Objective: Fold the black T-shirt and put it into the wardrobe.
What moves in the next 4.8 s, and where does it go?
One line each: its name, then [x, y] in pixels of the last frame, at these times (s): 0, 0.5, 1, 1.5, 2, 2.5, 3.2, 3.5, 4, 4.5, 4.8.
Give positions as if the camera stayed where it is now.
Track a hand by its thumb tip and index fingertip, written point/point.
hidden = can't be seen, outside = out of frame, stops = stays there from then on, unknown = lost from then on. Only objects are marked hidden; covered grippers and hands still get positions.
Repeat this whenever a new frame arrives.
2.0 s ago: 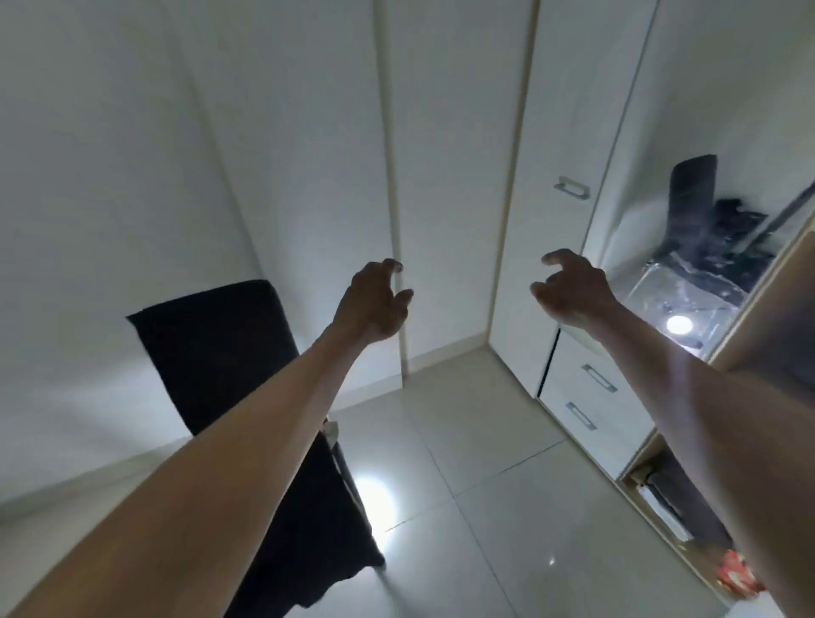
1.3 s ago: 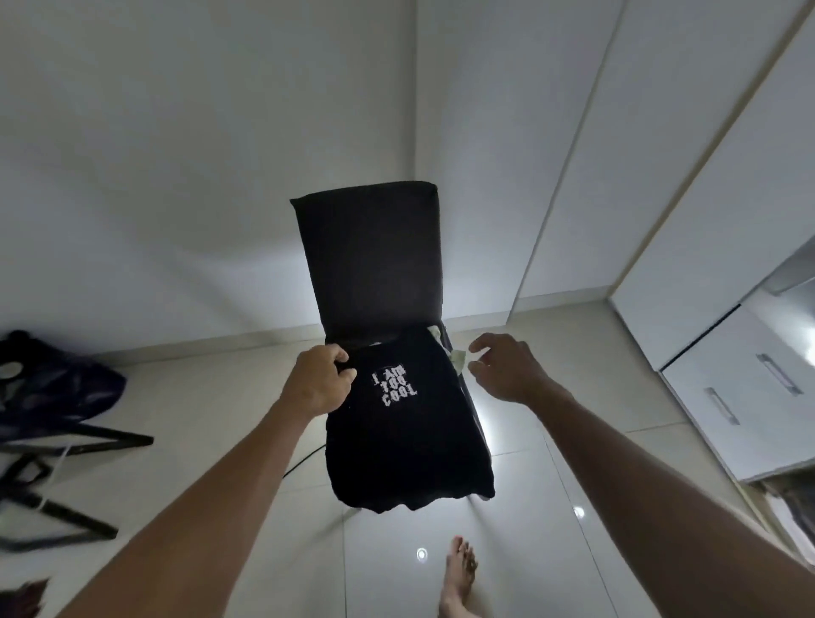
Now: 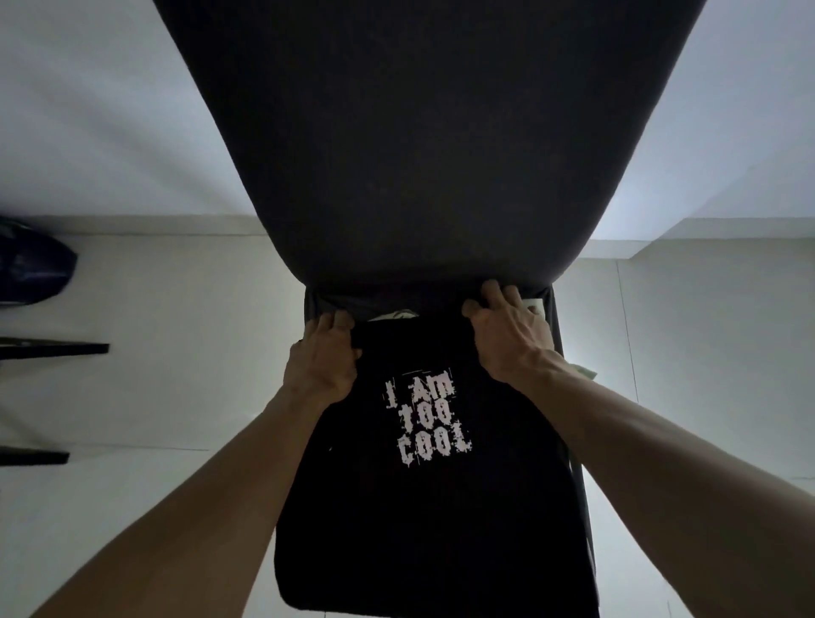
black T-shirt with cat print: [433, 461] [437, 457] [440, 450] [319, 583] outside hidden hidden hidden outside outside outside
left hand: [352, 348]/[351, 328] [345, 353]/[340, 356] outside unknown
right hand: [487, 340]/[464, 306] [499, 339]/[502, 328] outside unknown

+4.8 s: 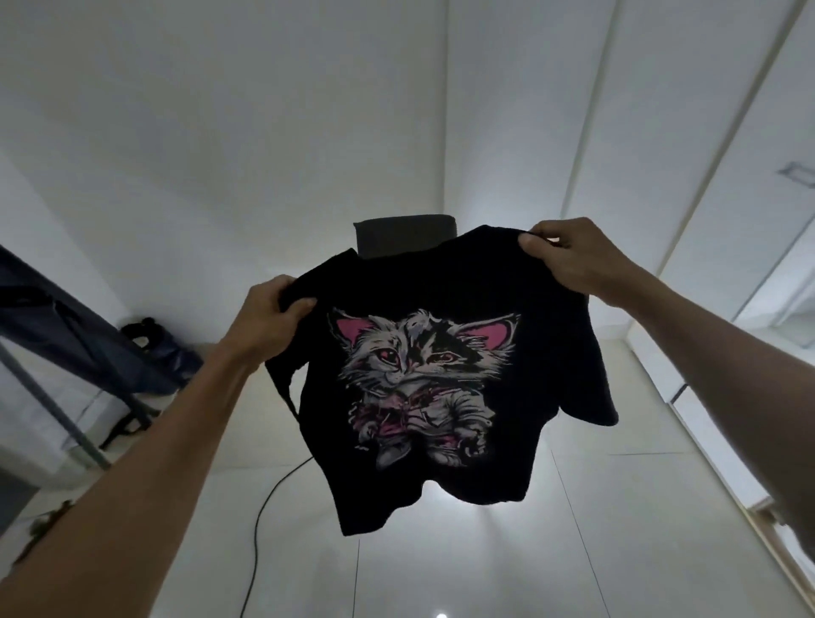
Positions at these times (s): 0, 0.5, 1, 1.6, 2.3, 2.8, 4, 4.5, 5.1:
black T-shirt with cat print: [427, 370] [411, 429] [422, 487] [446, 445] [409, 456] [398, 432] [399, 451] [404, 410] [414, 383]
left hand: [311, 298]/[309, 298] [288, 356]/[286, 346] [332, 470]/[333, 459] [341, 435]/[345, 411] [264, 413]/[268, 415] [264, 363]/[265, 359] [268, 399]/[280, 388] [313, 386]/[319, 385] [349, 345]/[349, 346]
right hand: [523, 236]/[526, 261] [535, 279]/[535, 304] [485, 308]/[482, 329] [505, 296]/[504, 312] [513, 359]/[529, 373] [522, 349]/[531, 362] [518, 380]/[524, 388] [484, 352]/[483, 367] [465, 331]/[466, 331]

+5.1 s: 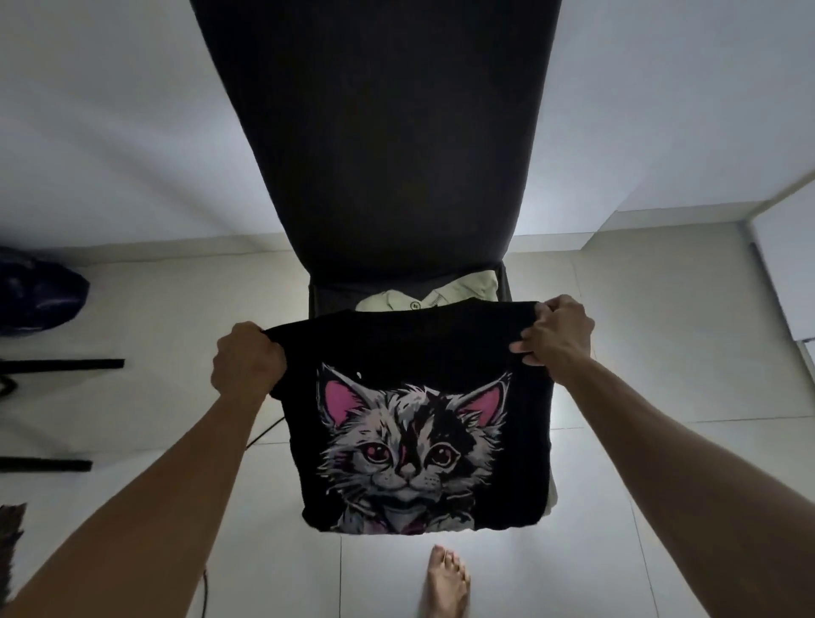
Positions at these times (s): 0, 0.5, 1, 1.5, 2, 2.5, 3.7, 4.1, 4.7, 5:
black T-shirt with cat print: [414, 420] [422, 414] [421, 419] [417, 398] [417, 398] [419, 404] [406, 417] [435, 411] [439, 406] [441, 407]
left hand: [258, 354]/[263, 351] [329, 352]/[304, 318] [385, 380]/[398, 341] [348, 376]/[372, 357] [296, 438]/[322, 411] [293, 457]/[305, 460] [296, 390]/[306, 393] [390, 365]/[400, 370] [405, 350]/[388, 327] [348, 341]/[353, 321]
right hand: [535, 314]/[537, 313] [491, 312]/[499, 300] [460, 383]/[484, 359] [429, 421]/[465, 415] [323, 511]/[364, 508] [279, 491]/[300, 516] [306, 568]/[315, 554] [394, 557]/[403, 550] [424, 404]/[460, 425] [425, 377]/[468, 389]

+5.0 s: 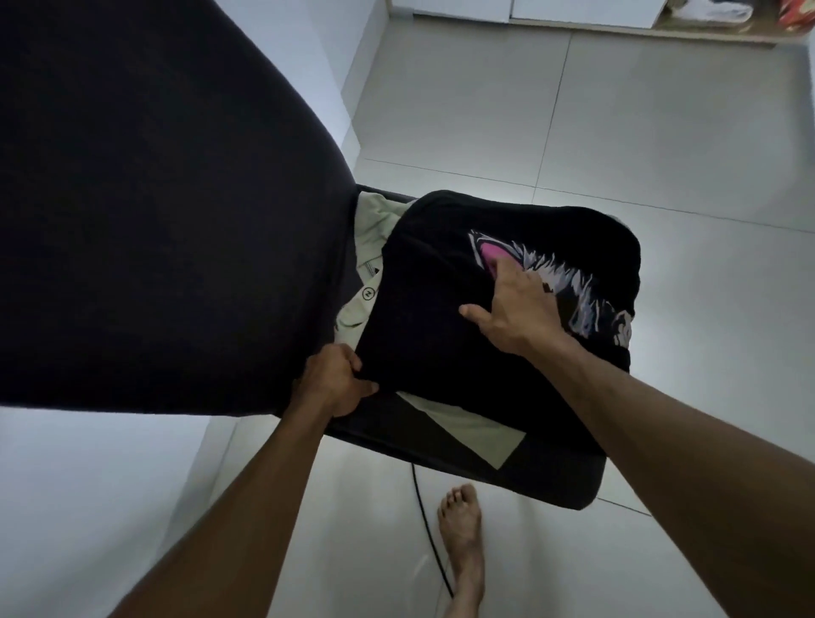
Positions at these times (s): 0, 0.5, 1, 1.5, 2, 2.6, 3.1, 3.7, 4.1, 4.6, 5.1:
black T-shirt with cat print: [490, 312] [490, 318] [489, 315] [487, 312] [508, 318] [495, 315] [488, 317] [495, 317] [493, 311] [516, 303] [500, 311]
left hand: [382, 391]/[359, 375] [367, 383]/[358, 382] [386, 374]/[364, 336] [524, 349]/[527, 301] [528, 328]/[496, 285] [433, 314]/[409, 310] [437, 298]/[403, 297] [455, 249]/[438, 246] [411, 294]/[409, 249] [428, 303]/[401, 301] [446, 310]/[439, 297]
right hand: [464, 303]/[492, 260] [458, 275]/[471, 268] [506, 337]/[515, 307] [648, 377]/[663, 383] [603, 330]/[610, 316] [472, 295]/[474, 286] [506, 269]/[536, 230] [508, 263]/[521, 254] [514, 302]/[516, 294] [533, 336]/[557, 320] [512, 327]/[520, 320]

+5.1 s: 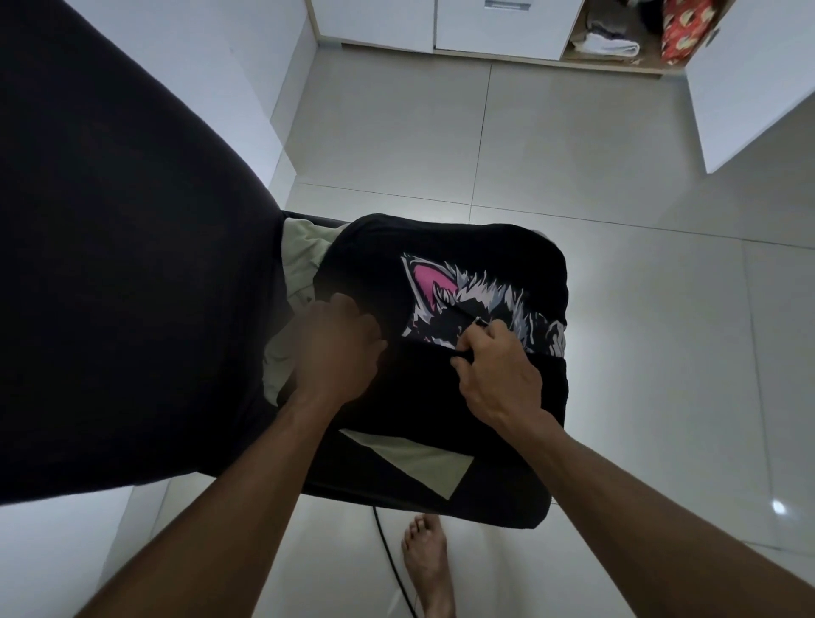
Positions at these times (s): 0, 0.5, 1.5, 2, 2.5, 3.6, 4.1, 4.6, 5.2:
black T-shirt with cat print: [439, 334] [435, 343] [478, 323] [471, 325] [473, 312] [446, 356] [452, 366] [425, 360] [431, 353]
left hand: [386, 337]/[377, 324] [444, 288]/[446, 261] [504, 207]/[493, 217] [481, 216]/[465, 223] [535, 218]/[507, 212] [417, 357]/[420, 331] [422, 414]/[386, 411] [326, 262]/[338, 236] [401, 262]/[392, 251]
right hand: [453, 350]/[460, 342] [501, 288]/[493, 267] [550, 232]/[563, 235] [540, 226]/[546, 227] [535, 218]/[544, 219] [590, 391]/[588, 370] [521, 379]/[512, 353] [456, 286]/[459, 266] [508, 295]/[507, 287]

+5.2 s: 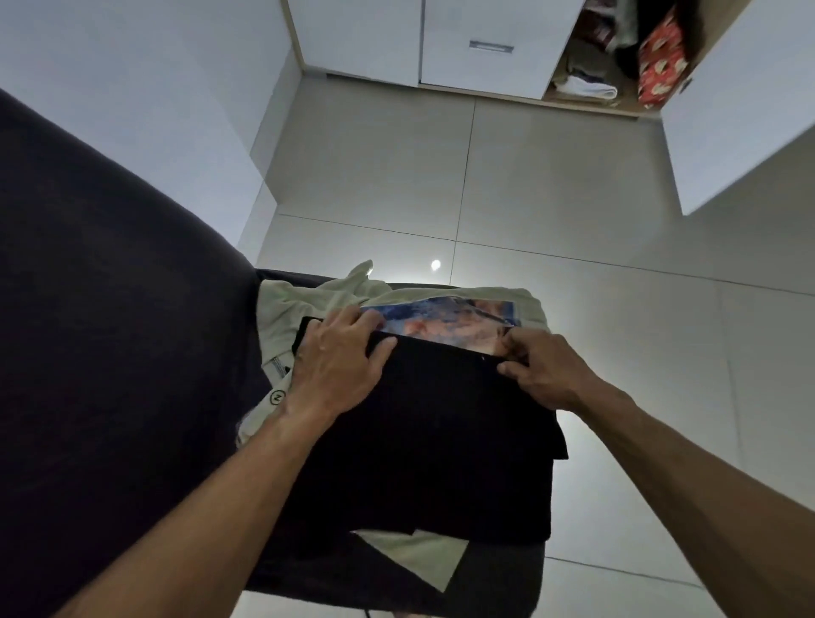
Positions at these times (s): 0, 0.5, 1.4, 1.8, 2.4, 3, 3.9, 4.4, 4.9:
black T-shirt with cat print: [420, 433] [430, 438] [427, 435] [423, 442] [415, 438] [414, 430] [436, 422] [430, 430] [450, 440]
left hand: [389, 336]/[380, 321] [413, 363]/[392, 330] [365, 547]/[346, 498] [365, 494]/[354, 477] [333, 373]/[334, 393] [390, 386]/[375, 373] [439, 389]/[405, 379] [549, 429]/[548, 451] [582, 428]/[580, 439]
right hand: [501, 366]/[499, 359] [485, 338]/[488, 341] [425, 518]/[421, 503] [440, 451]/[450, 470] [452, 369]/[461, 378] [443, 405]/[451, 398] [507, 377]/[503, 352] [516, 366]/[522, 360] [555, 404]/[548, 386]

